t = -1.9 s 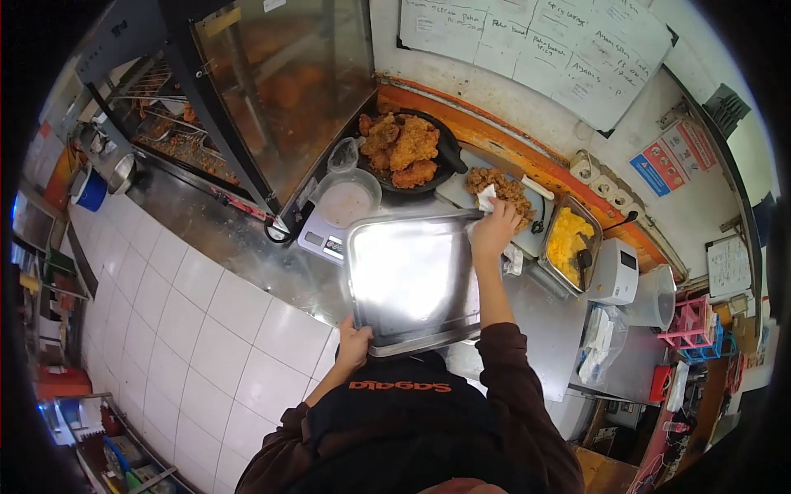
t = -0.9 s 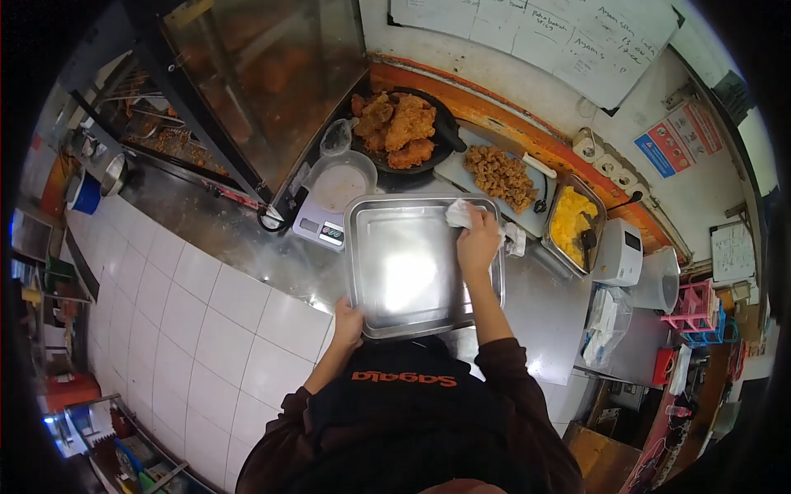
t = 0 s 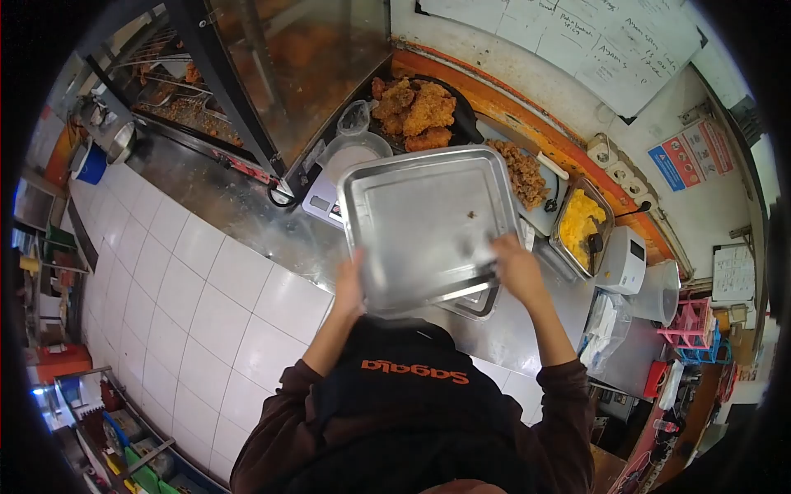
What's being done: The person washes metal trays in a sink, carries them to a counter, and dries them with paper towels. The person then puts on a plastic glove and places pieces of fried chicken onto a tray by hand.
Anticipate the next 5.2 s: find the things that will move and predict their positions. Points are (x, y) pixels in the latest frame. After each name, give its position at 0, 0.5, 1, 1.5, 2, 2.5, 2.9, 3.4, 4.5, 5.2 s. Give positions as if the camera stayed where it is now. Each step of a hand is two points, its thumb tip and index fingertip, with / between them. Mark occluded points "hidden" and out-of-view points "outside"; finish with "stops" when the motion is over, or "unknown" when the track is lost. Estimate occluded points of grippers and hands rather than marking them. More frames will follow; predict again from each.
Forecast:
rectangular metal tray: (429, 230) (439, 230) (416, 227) (359, 260) (326, 256) (365, 240) (382, 261) (383, 247) (414, 288) (382, 253)
crumpled white paper towel: (497, 251) (465, 221) (395, 258) (399, 189) (393, 255) (424, 218) (430, 181) (372, 303) (359, 327) (465, 237)
left hand: (366, 255)/(373, 256) (379, 274)/(383, 263) (365, 278)/(368, 264) (323, 323)/(322, 307) (299, 334)/(294, 317) (340, 318)/(337, 294) (347, 328)/(346, 312) (344, 318)/(341, 294) (366, 332)/(367, 308) (345, 329)/(344, 309)
right hand: (501, 261)/(490, 248) (470, 239)/(464, 219) (419, 269)/(399, 253) (419, 202)/(401, 187) (406, 268)/(393, 263) (437, 237)/(432, 223) (437, 197)/(433, 183) (394, 312)/(381, 294) (375, 327)/(357, 318) (470, 243)/(466, 230)

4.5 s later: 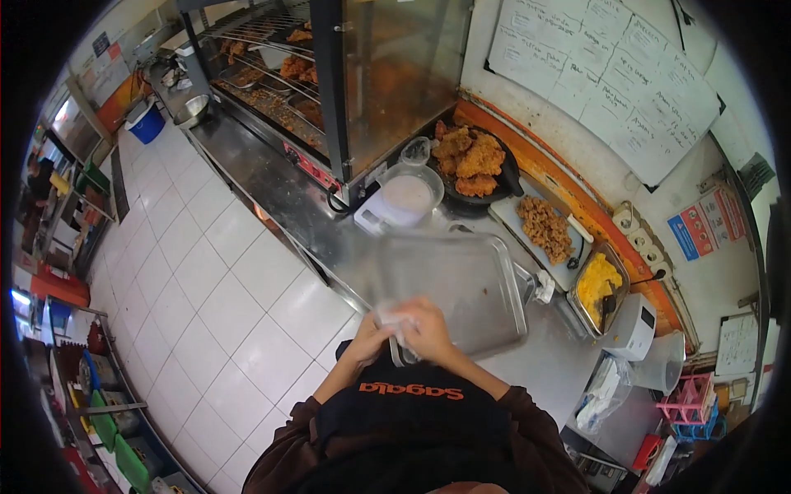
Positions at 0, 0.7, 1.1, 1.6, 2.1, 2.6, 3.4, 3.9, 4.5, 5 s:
rectangular metal tray: (447, 296) (423, 266) (414, 270) (350, 272) (354, 285) (383, 268) (403, 280) (424, 278) (394, 276) (425, 270)
crumpled white paper towel: (393, 317) (502, 265) (410, 226) (378, 167) (448, 231) (405, 277) (415, 176) (373, 242) (466, 284) (380, 334)
left hand: (397, 325)/(401, 308) (374, 324)/(377, 308) (360, 327)/(363, 313) (321, 344)/(321, 335) (311, 354)/(314, 352) (330, 331)/(334, 311) (353, 332)/(360, 314) (363, 323)/(369, 304) (354, 321)/(355, 302) (345, 295)/(367, 299)
right hand: (407, 321)/(394, 309) (499, 272)/(499, 260) (407, 246)/(401, 229) (379, 187)/(371, 160) (438, 245)/(438, 226) (415, 296)/(407, 277) (429, 191)/(429, 170) (389, 255)/(381, 245) (469, 291)/(464, 280) (383, 343)/(374, 331)

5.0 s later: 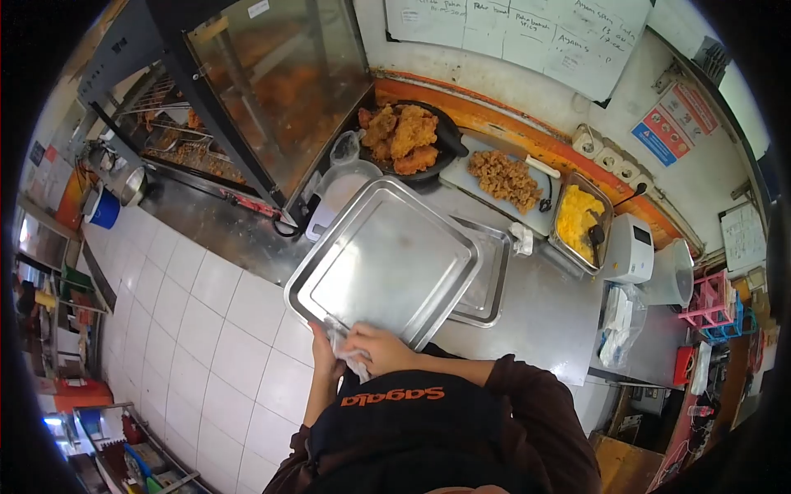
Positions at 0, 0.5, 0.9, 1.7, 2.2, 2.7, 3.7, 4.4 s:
rectangular metal tray: (383, 268) (377, 263) (315, 278) (255, 369) (249, 326) (269, 339) (372, 279) (354, 219)
crumpled white paper towel: (350, 352) (466, 237) (479, 282) stops
clear plastic glove: (345, 148) (345, 148) (345, 148) (350, 150) (350, 141) (381, 151) (508, 208) (486, 227)
left hand: (311, 321)/(337, 316) (321, 314)/(332, 308) (254, 326)/(271, 316) (262, 439)/(266, 422) (241, 393)/(249, 376) (254, 405)/(260, 390) (317, 314)/(331, 311) (310, 251)/(324, 247)
right hand: (359, 357)/(346, 350) (475, 240)/(471, 234) (486, 238)/(488, 231) (340, 138)/(336, 138) (359, 129)/(351, 137) (357, 154)/(365, 147) (535, 192)/(493, 185) (505, 204)/(476, 195)

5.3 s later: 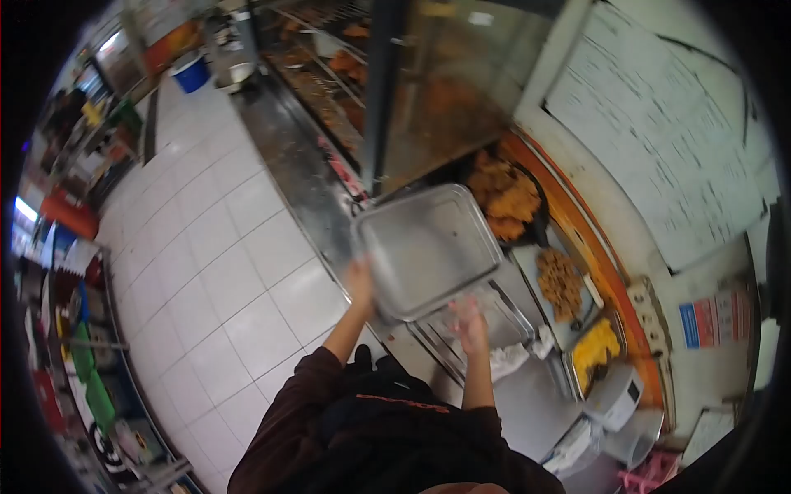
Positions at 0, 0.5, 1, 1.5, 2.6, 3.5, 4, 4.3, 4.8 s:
rectangular metal tray: (426, 252) (400, 284) (457, 341) (494, 385) (507, 411) (486, 381) (421, 277) (423, 264) (422, 261)
clear plastic glove: (468, 322) (509, 352) (564, 398) (557, 449) (555, 425) (527, 413) (540, 217) (531, 195) (480, 234)
long fried chicken piece: (515, 199) (515, 199) (515, 199) (515, 199) (515, 199) (515, 199) (515, 199) (512, 199) (440, 237)
left hand: (373, 257)/(374, 256) (320, 282)/(330, 284) (404, 305)/(406, 309) (469, 348)/(469, 351) (530, 431)/(533, 429) (443, 354)/(435, 347) (364, 303)/(369, 285) (368, 297)/(373, 288) (369, 290)/(374, 282)
right hand: (475, 301)/(464, 299) (529, 343)/(508, 332) (580, 393)/(582, 380) (578, 450)/(568, 427) (586, 434)/(578, 397) (530, 397)/(523, 400) (531, 199)/(545, 200) (519, 178)/(537, 182) (468, 215)/(476, 212)

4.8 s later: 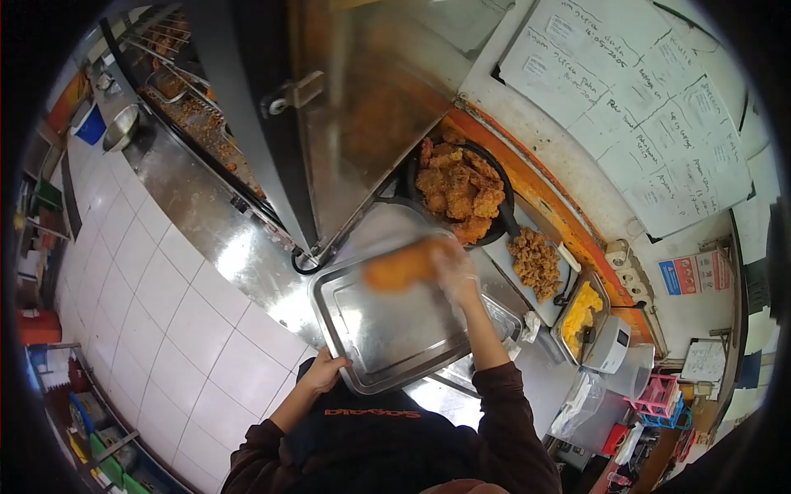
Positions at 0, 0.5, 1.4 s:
clear plastic glove: (454, 268) (520, 217) (480, 188)
small fried chicken piece: (489, 201) (494, 206) (432, 287)
right hand: (435, 251)/(442, 238) (501, 216)/(507, 195) (457, 180)/(467, 172)

